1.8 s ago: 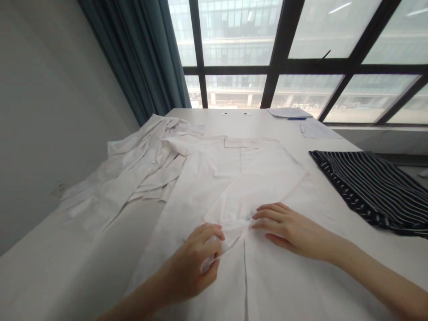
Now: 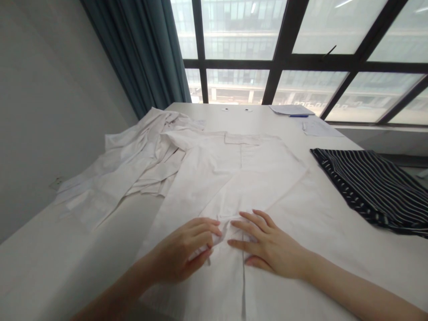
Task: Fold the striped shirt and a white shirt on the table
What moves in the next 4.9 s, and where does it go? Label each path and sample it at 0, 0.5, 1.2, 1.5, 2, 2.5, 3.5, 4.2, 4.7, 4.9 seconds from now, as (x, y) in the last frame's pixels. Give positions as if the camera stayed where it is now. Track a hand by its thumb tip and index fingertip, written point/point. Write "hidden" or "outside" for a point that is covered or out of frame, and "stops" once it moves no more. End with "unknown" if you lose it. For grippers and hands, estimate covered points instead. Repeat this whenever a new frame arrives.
left hand: (209, 247)/(217, 248) (212, 257)/(224, 258) (213, 253)/(227, 255) (213, 258)/(229, 258) (212, 249)/(218, 256) (211, 251)/(222, 254) (212, 240)/(224, 239) (216, 250)/(229, 252) (203, 261)/(227, 247) (201, 261)/(225, 246)
right hand: (246, 265)/(229, 244) (247, 250)/(234, 239) (248, 245)/(237, 239) (248, 245)/(234, 238) (249, 240)/(238, 237) (251, 238)/(240, 236) (250, 238)/(240, 234) (251, 244)/(238, 238) (248, 255)/(232, 247) (247, 259)/(231, 249)

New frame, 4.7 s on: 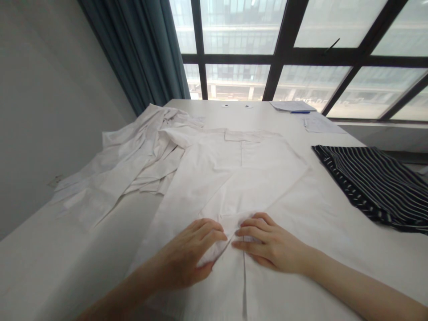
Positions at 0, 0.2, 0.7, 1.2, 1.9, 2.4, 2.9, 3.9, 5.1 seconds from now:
left hand: (204, 259)/(228, 246) (201, 259)/(226, 245) (207, 230)/(216, 227) (213, 254)/(227, 252) (210, 252)/(218, 258) (218, 253)/(224, 256) (216, 250)/(229, 251) (216, 244)/(225, 247) (213, 246)/(231, 241)
right hand: (249, 253)/(232, 246) (248, 257)/(232, 247) (247, 258)/(230, 244) (248, 257)/(232, 244) (251, 235)/(241, 232) (251, 244)/(238, 236) (252, 238)/(242, 234) (251, 230)/(244, 226) (249, 245)/(234, 237)

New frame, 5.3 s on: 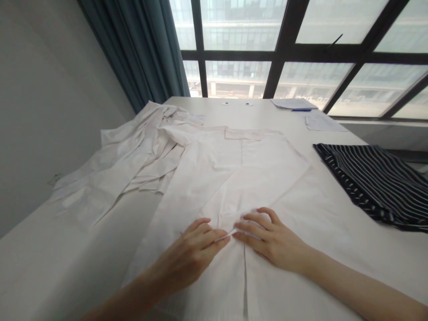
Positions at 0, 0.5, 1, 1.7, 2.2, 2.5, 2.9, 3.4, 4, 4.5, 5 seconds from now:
left hand: (217, 246)/(231, 242) (221, 250)/(232, 245) (219, 252)/(232, 246) (217, 249)/(218, 251) (215, 253)/(228, 226) (215, 253)/(229, 225) (214, 253)/(226, 224) (215, 253)/(227, 224) (198, 219)/(202, 212) (194, 219)/(197, 216) (180, 241)/(203, 223)
right hand: (248, 244)/(234, 236) (252, 241)/(241, 233) (257, 245)/(240, 234) (252, 250)/(235, 238) (251, 251)/(233, 237) unknown

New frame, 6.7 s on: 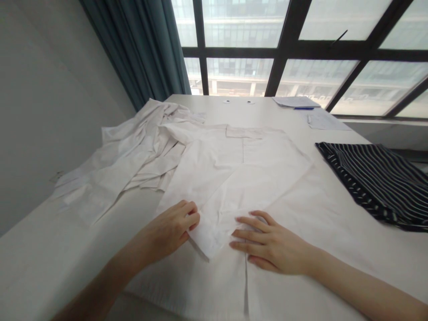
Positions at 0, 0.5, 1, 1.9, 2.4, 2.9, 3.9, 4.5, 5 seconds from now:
left hand: (185, 226)/(193, 232) (190, 241)/(201, 235) (215, 251)/(220, 256) (219, 258)/(231, 244) (219, 250)/(224, 244) (213, 238)/(214, 251) (216, 247)/(225, 240) (216, 248)/(235, 233) (216, 258)/(237, 239)
right hand: (250, 260)/(232, 246) (250, 260)/(231, 246) (253, 252)/(238, 245) (261, 229)/(251, 226) (252, 234)/(240, 226) (254, 235)/(241, 229) (251, 244)/(234, 235) (249, 234)/(236, 222) (264, 210)/(254, 192)

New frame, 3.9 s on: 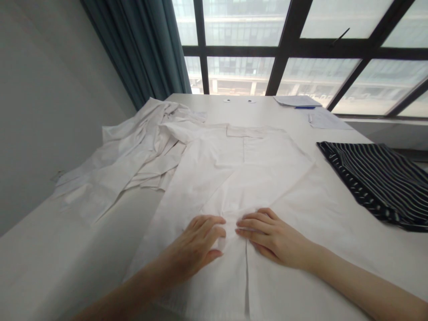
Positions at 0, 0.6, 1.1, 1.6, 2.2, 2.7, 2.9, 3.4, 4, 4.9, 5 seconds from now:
left hand: (217, 246)/(226, 240) (216, 248)/(235, 232) (216, 258)/(238, 239) (240, 241)/(251, 217) (239, 247)/(252, 218) (242, 248)/(253, 218) (242, 248)/(253, 218) (240, 248)/(252, 218) (241, 247)/(252, 217) (240, 243)/(252, 219) (239, 241)/(251, 219)
right hand: (252, 244)/(235, 234) (250, 234)/(236, 222) (265, 209)/(255, 192) (249, 187)/(241, 175) (263, 154)/(262, 146) (268, 142)/(273, 136) (268, 140)/(274, 134) (269, 139)/(274, 134) (273, 137)/(274, 134) (282, 156)/(280, 150) (284, 156)/(280, 151)

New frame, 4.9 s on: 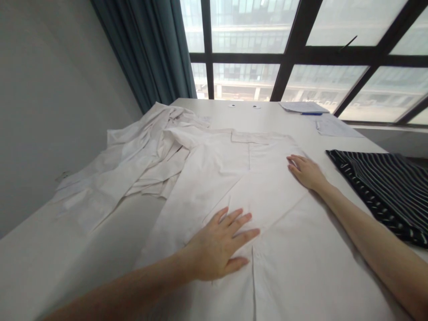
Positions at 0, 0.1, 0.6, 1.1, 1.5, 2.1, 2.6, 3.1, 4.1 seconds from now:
left hand: (245, 261)/(258, 233) (245, 258)/(258, 233) (244, 255)/(257, 234) (246, 255)/(256, 231) (245, 258)/(254, 224) (245, 259)/(256, 231) (246, 260)/(252, 225) (243, 258)/(254, 224) (245, 260)/(259, 232)

